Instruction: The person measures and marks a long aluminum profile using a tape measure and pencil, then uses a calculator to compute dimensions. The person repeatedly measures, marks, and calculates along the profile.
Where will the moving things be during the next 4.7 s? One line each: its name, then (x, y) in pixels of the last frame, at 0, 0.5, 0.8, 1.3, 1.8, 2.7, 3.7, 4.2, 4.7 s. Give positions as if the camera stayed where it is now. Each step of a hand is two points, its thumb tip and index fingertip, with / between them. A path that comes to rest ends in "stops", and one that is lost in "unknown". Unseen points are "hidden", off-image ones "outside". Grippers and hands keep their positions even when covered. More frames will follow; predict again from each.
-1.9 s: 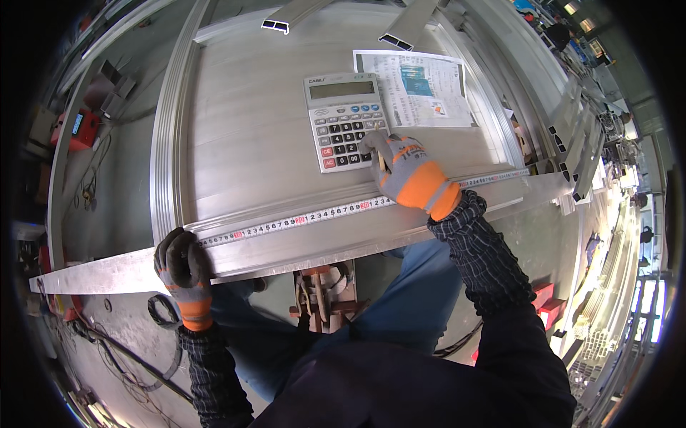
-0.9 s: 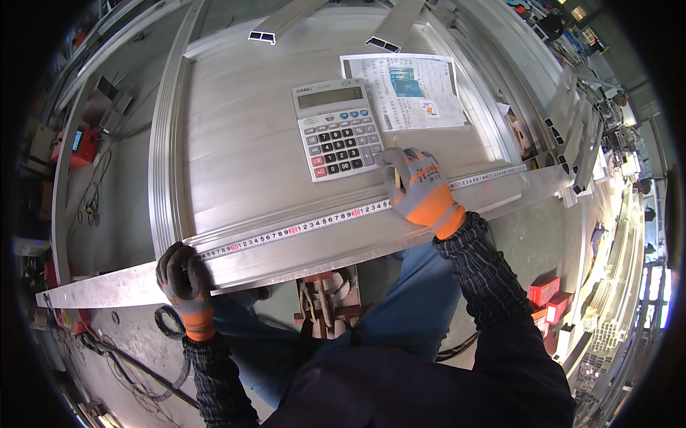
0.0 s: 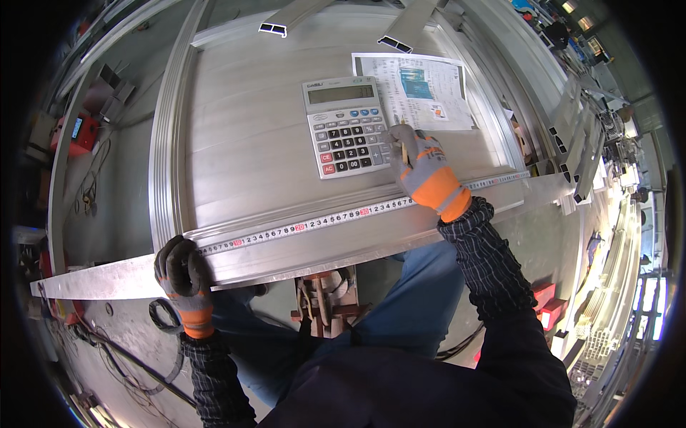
wooden pencil: (404, 150) (404, 158) (407, 152) (404, 150) (395, 160) (421, 171) (420, 169) (354, 190) (389, 187)
right hand: (395, 159)/(394, 133) (392, 166)/(386, 140) (392, 156)/(387, 135) (396, 153)/(392, 133) (383, 167)/(383, 144) (413, 170)/(410, 153) (412, 169)/(410, 153) (342, 198)/(337, 177) (373, 191)/(369, 169)

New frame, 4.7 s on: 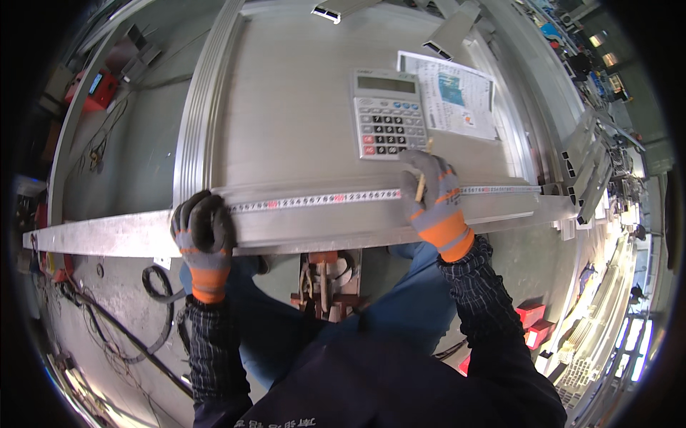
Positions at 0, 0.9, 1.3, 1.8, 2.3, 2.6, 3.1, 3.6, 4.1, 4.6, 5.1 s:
wooden pencil: (422, 178) (428, 184) (427, 186) (426, 174) (398, 158) (413, 155) (425, 151) (418, 153) (440, 157) (428, 163) (405, 152)
right hand: (406, 179)/(406, 158) (411, 180)/(413, 167) (409, 181)/(410, 169) (411, 176)/(410, 158) (389, 165)/(385, 146) (399, 161)/(394, 142) (408, 154)/(404, 140) (405, 161)/(402, 142) (426, 162)/(424, 140) (420, 171)/(419, 145) (396, 161)/(390, 140)

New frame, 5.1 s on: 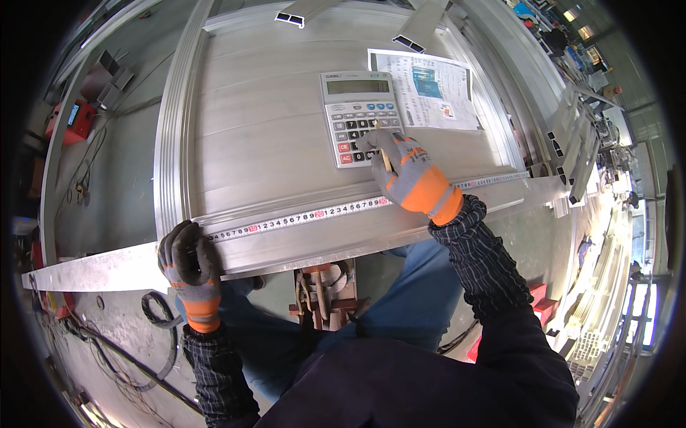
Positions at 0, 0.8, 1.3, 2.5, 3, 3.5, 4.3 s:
wooden pencil: (384, 154) (406, 158) (407, 138) (370, 133) (422, 160) (439, 168) (443, 167)
right hand: (375, 165)/(368, 143) (393, 162)/(387, 146) (390, 145)/(386, 133) (364, 140)/(364, 119) (416, 160)/(413, 149) (429, 163)/(427, 150) (433, 159)/(432, 146)

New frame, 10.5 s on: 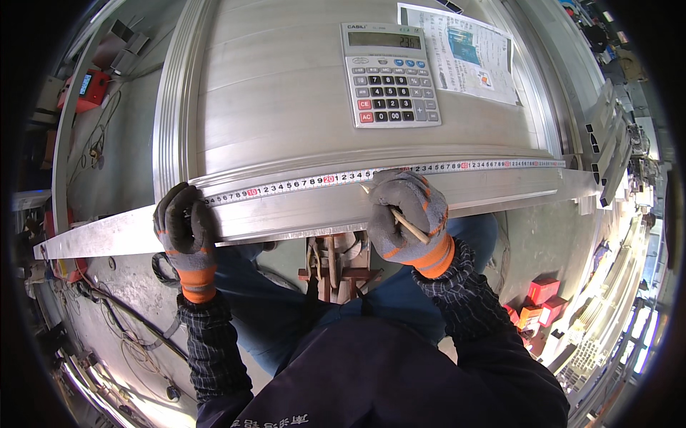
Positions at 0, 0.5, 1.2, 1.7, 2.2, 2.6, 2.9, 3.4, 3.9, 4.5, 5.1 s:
wooden pencil: (398, 215) (395, 215) (394, 215) (394, 216) (393, 216) (402, 216) (407, 215) (475, 161) (444, 133) (482, 144) (507, 165)
right hand: (371, 213)/(376, 197) (369, 215)/(375, 196) (367, 215)/(374, 196) (368, 217)/(374, 198) (371, 214)/(375, 198) (379, 213)/(381, 200) (387, 208)/(387, 196) (454, 147)/(448, 125) (431, 136)/(432, 111) (462, 142)/(464, 115) (490, 157)/(497, 140)

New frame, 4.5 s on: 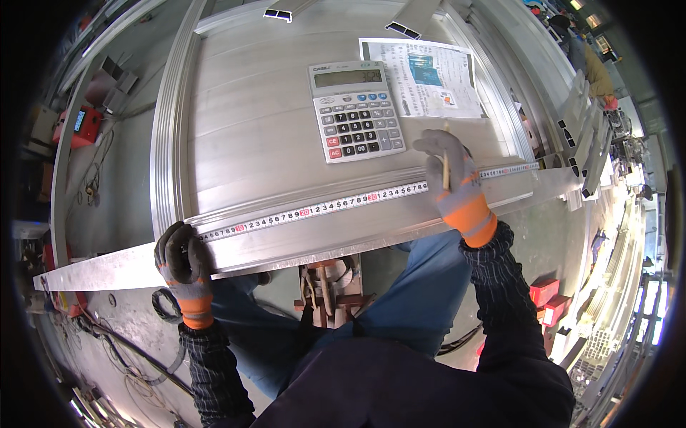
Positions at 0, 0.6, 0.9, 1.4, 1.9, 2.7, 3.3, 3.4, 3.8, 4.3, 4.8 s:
wooden pencil: (446, 163) (476, 178) (478, 178) (479, 181) (481, 199) (448, 222) (438, 225) (439, 225) (437, 224) (436, 224) (453, 209)
left hand: (191, 241)/(186, 229) (185, 242)/(178, 229) (322, 228)/(325, 202) (385, 205)/(388, 188) (348, 201)/(350, 187) (357, 201)/(355, 194) stops
right hand: (427, 164)/(426, 138) (459, 173)/(463, 156) (459, 175)/(464, 158) (461, 179)/(467, 164) (464, 194)/(469, 178) (428, 226)/(435, 212) (420, 225)/(425, 215) (420, 225)/(425, 216) (419, 225)/(424, 215) (421, 224)/(426, 216) (432, 200)/(434, 184)

